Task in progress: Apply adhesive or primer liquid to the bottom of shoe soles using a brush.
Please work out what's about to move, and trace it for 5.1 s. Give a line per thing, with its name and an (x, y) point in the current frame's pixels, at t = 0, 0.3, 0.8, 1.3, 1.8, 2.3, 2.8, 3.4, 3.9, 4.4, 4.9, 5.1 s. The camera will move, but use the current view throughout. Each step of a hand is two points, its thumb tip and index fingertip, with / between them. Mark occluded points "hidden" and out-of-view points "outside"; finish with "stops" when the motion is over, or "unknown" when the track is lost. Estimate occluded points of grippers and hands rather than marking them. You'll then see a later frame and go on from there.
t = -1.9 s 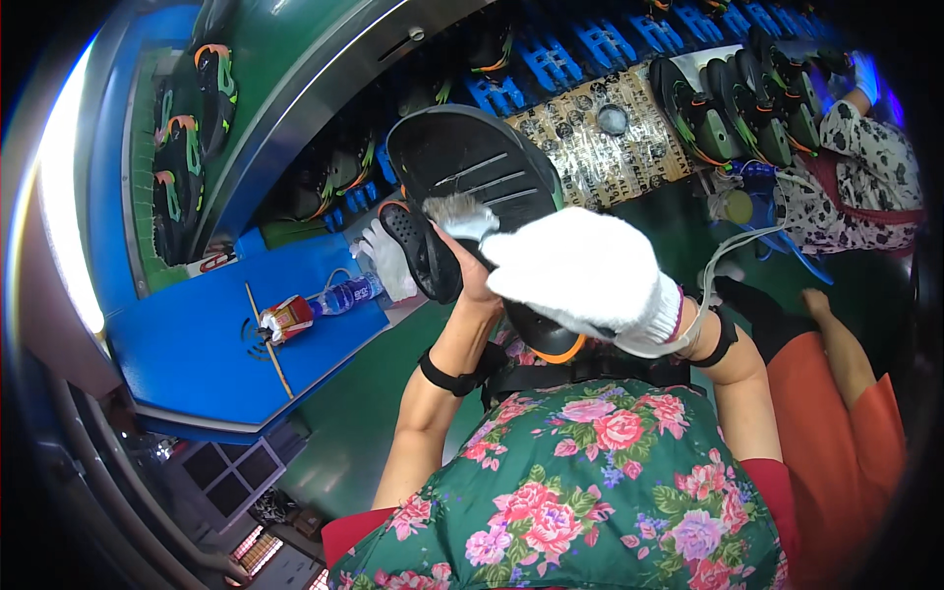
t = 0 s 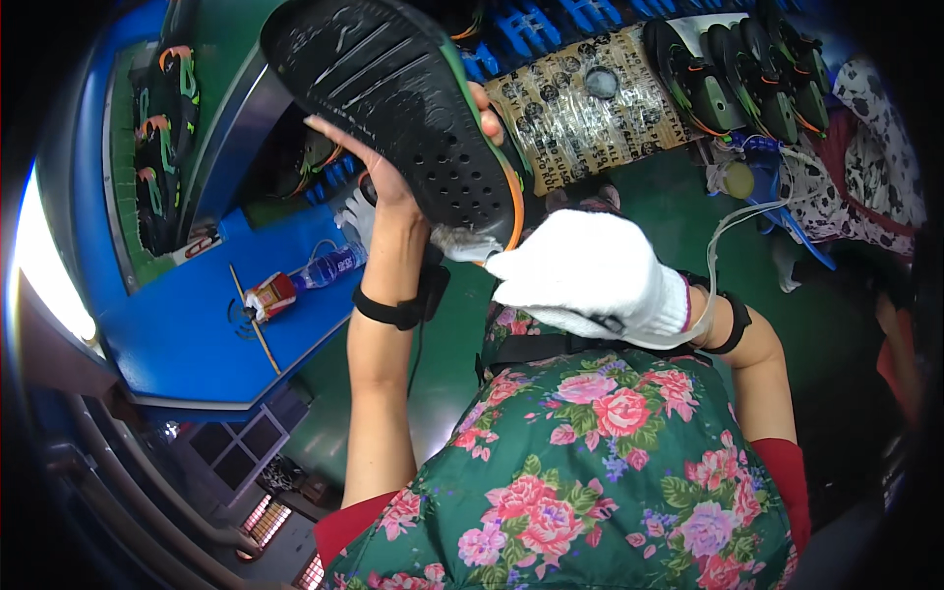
glue brush with feed tube: (479, 248) (480, 242) (478, 297) (463, 270) (507, 187) (505, 172) (523, 168) (503, 47) (506, 64) (528, 76) (546, 78) (542, 78)
black sole with orange and green rim: (413, 118) (466, 134) (520, 162) (531, 196) (518, 176) (518, 178) (507, 140) (516, 128) (528, 126) (520, 132) (539, 126) (534, 136)
left hand: (299, 137)/(458, 67) (330, 103)/(503, 75) (468, 85)/(543, 108) (544, 121)/(550, 153) (459, 112)/(541, 128) (475, 166)/(538, 152) (420, 161)/(494, 121) (446, 147)/(520, 99) (462, 154)/(553, 119) (462, 159)/(548, 122) (477, 145)/(559, 114) (471, 155)/(557, 121)
right hand: (535, 298)/(508, 270) (533, 292)/(504, 287) (535, 315)/(519, 307) (525, 294)/(504, 289) (555, 199)/(539, 177) (545, 187)/(528, 167) (572, 209)/(559, 181) (588, 154)/(574, 119) (566, 155)/(557, 109) (594, 176)/(567, 127) (617, 129)/(612, 97) (614, 152)/(611, 126)

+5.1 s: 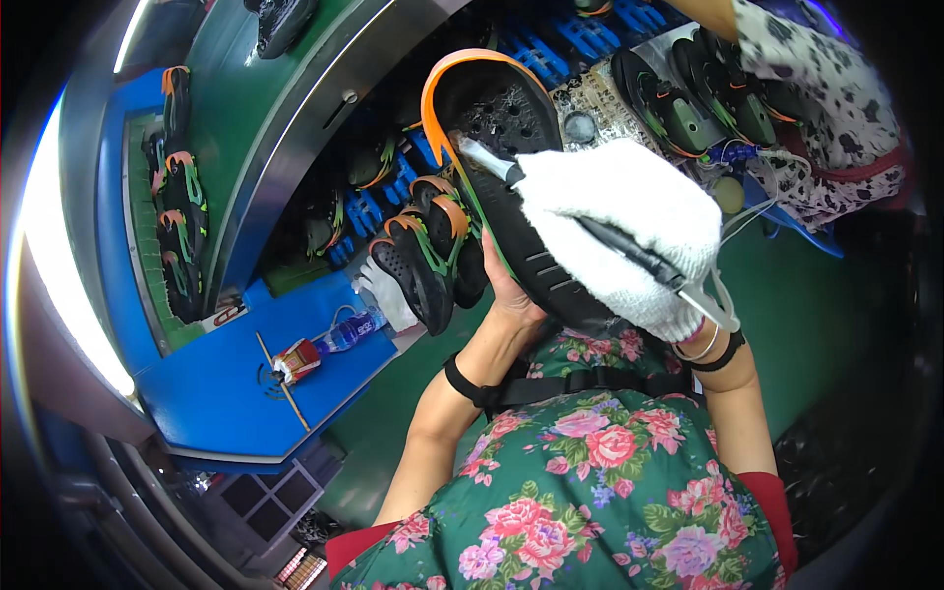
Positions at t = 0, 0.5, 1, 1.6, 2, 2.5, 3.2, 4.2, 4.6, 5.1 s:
glue brush with feed tube: (496, 164) (500, 200) (512, 192) (517, 210) (503, 255) (519, 232) (504, 267) (558, 87) (559, 302) (592, 256)
black sole with orange and green rim: (516, 199) (517, 196) (513, 179) (479, 161) (466, 157) (455, 153) (470, 180) (510, 214) (444, 204) (363, 234)
left hand: (462, 224)/(536, 181) (472, 213)/(522, 176) (435, 217)/(543, 156) (419, 201)/(510, 125) (413, 204)/(498, 117) (373, 193)/(468, 101) (378, 180)/(513, 138) (447, 205)/(541, 190) (429, 230)/(490, 188) (408, 281)/(444, 193)
right hand: (570, 220)/(560, 199) (571, 231)/(566, 186) (573, 285)/(560, 249) (571, 279)/(562, 253) (561, 305)/(545, 284) (568, 293)/(559, 277) (560, 313)/(541, 302) (597, 152)/(586, 126) (609, 299)/(597, 284) (642, 244)/(635, 230)

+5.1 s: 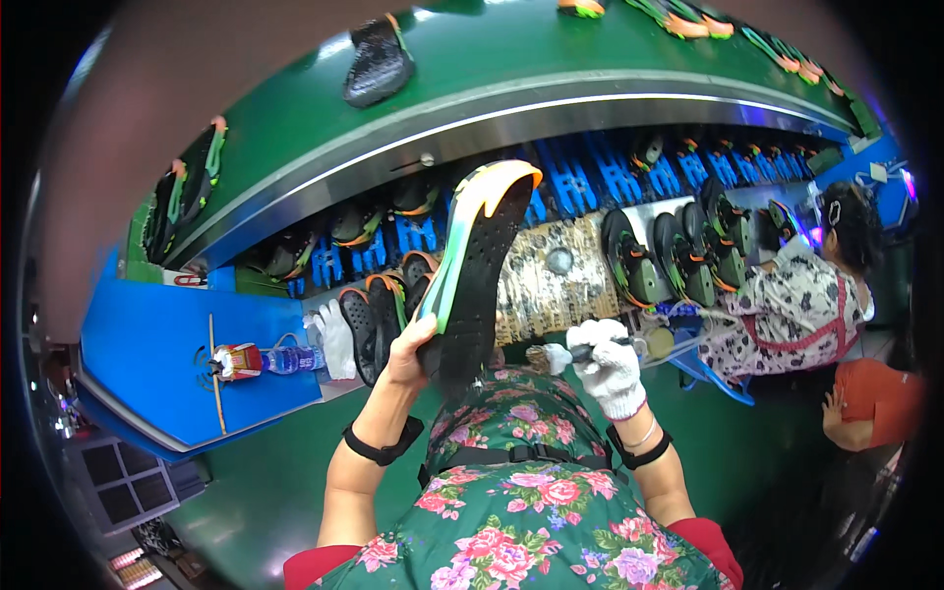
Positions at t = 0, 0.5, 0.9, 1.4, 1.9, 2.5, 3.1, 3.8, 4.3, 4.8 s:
glue brush with feed tube: (561, 355) (533, 347) (538, 347) (584, 345) (595, 332) (584, 294) (569, 244) (516, 298) (505, 307) (489, 355)
black sole with orange and green rim: (475, 273) hidden hidden hidden hidden (311, 20) stops
black sole with orange and green rim: (583, 6) (583, 6) (583, 6) (612, 14) (582, 75) (550, 296) (540, 319) (505, 307) (493, 311) (492, 301)
left hand: (434, 326)/(468, 273) (184, 152)/(235, 111) (334, 85)/(353, 83) (595, 33)/outside (497, 91)/(477, 99) (528, 321)/(553, 304) (478, 306)/(538, 281) (436, 307)/(522, 296) (444, 308)/(507, 296) (409, 298)/(518, 297)
right hand: (599, 354)/(597, 344) (570, 343)/(561, 332) (568, 347)/(560, 337) (610, 354)/(605, 342) (623, 343)/(619, 329) (626, 324)/(620, 306) (569, 334)/(565, 318) (533, 364)/(528, 348) (528, 373)/(522, 349) (523, 387)/(515, 369)

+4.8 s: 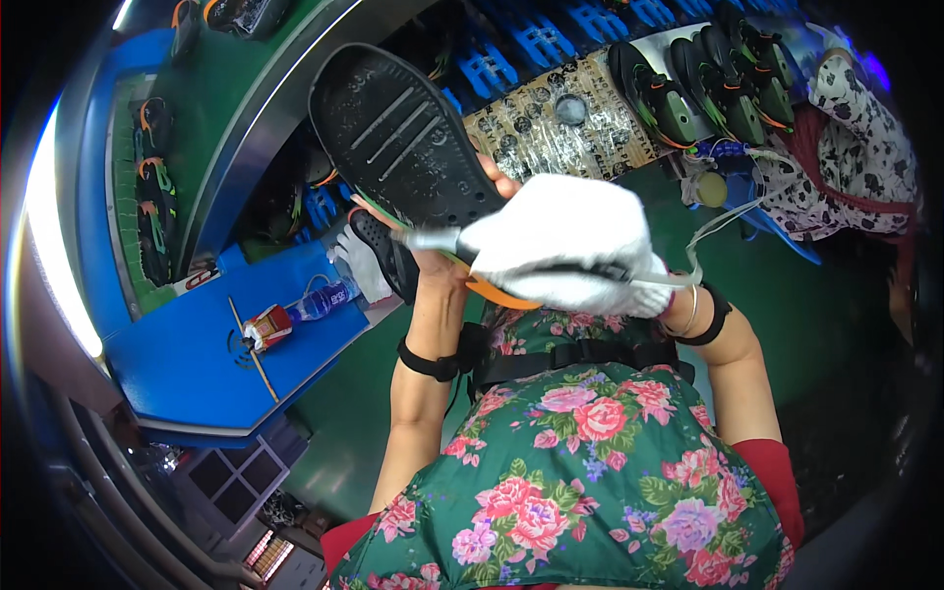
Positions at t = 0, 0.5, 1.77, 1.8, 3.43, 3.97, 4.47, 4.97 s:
glue brush with feed tube: (443, 240) (447, 239) (465, 244) (462, 247) (480, 226) (478, 290) (489, 244) (492, 186)
black sole with orange and green rim: (420, 170) (402, 153) (373, 148) (373, 148) (418, 133) (470, 152) (474, 153) (475, 185)
left hand: (352, 205)/(481, 157) (319, 209)/(455, 145) (309, 189)/(416, 142) (305, 190)/(415, 141) (303, 162)/(451, 102) (382, 113)/(504, 119) (419, 118)/(502, 123) (421, 196)/(486, 165)
right hand: (508, 272)/(482, 250) (499, 281)/(485, 264) (521, 274)/(511, 262) (521, 277)/(511, 268) (534, 266)/(521, 253) (537, 311)/(509, 305) (548, 245)/(532, 224) (546, 223)/(529, 202)

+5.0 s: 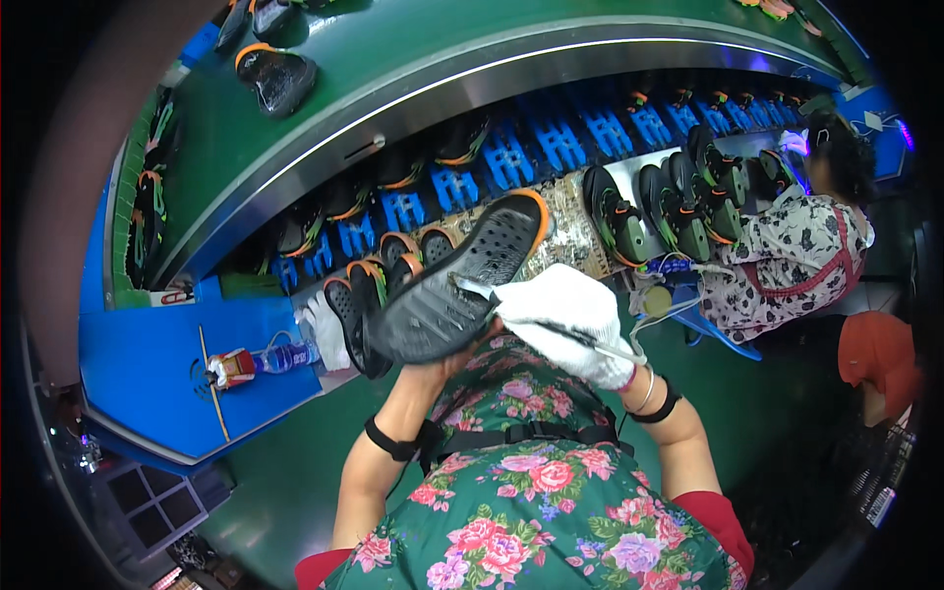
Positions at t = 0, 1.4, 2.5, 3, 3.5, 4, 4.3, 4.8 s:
glue brush with feed tube: (481, 289) (448, 275) (454, 320) (458, 313) (461, 343) (467, 259) (463, 287) (462, 309)
black sole with orange and green rim: (460, 283) (450, 246) (408, 212) (426, 217) (480, 223) (460, 236) (358, 264) (178, 176)
left hand: (408, 282)/(468, 266) (415, 254)/(484, 221) (358, 238)/(445, 184) (370, 232)/(473, 208) (408, 218)/(468, 219) (409, 239)/(472, 228) (294, 311)/(396, 246) (168, 262)/(196, 233)
right hand: (518, 323)/(508, 306) (504, 317)/(500, 290) (494, 356)/(486, 347) (500, 350)/(487, 338) (507, 385)/(487, 376) (513, 283)/(506, 266) (519, 295)/(511, 273) (498, 308)/(487, 291)

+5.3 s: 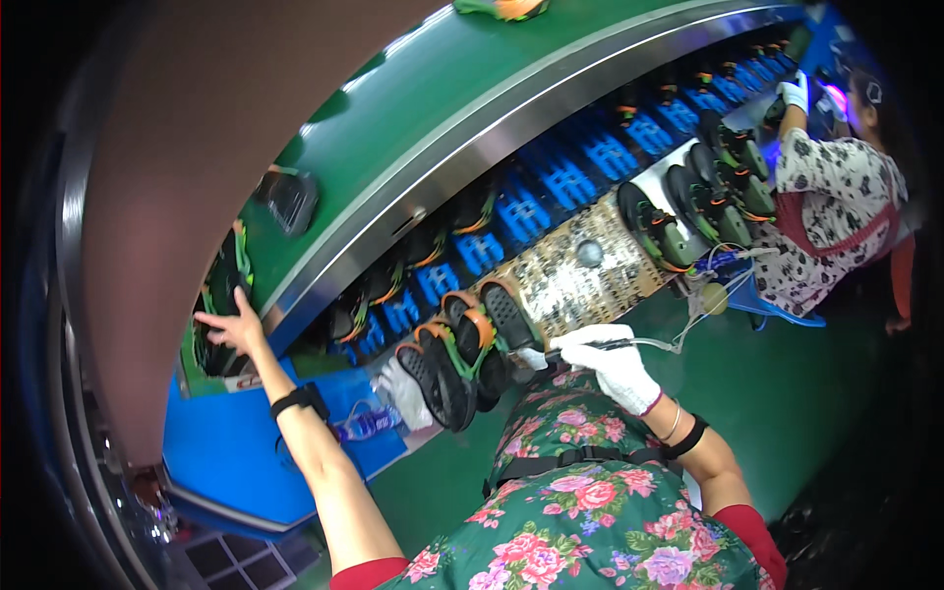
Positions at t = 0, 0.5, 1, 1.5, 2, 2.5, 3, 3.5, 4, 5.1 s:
glue brush with feed tube: (538, 358) (600, 332) (604, 331) (597, 324) (572, 339) (588, 343) (541, 319) (526, 304) (541, 270) (540, 336)
black sole with orange and green rim: (501, 7) (501, 7) (423, 124) (409, 223) (320, 268) (509, 331) (549, 326) (559, 323) (534, 316) (522, 296)
left hand: (241, 280)/(198, 310) (502, 22)/outside (397, 177)/(393, 180) (391, 250)/(368, 224) (310, 288)/(318, 275) (511, 365)/(529, 328) (477, 324)/(542, 283) (492, 338)/(556, 293) (480, 321)/(541, 277) (457, 320)/(561, 300)
right hand: (572, 353)/(563, 341) (630, 340)/(624, 328) (639, 331)/(628, 319) (643, 324)/(626, 306) (617, 332)/(603, 316) (641, 340)/(628, 312) (594, 345)/(587, 326) (580, 337)/(570, 324) (567, 347)/(558, 329) (572, 385)/(559, 368)

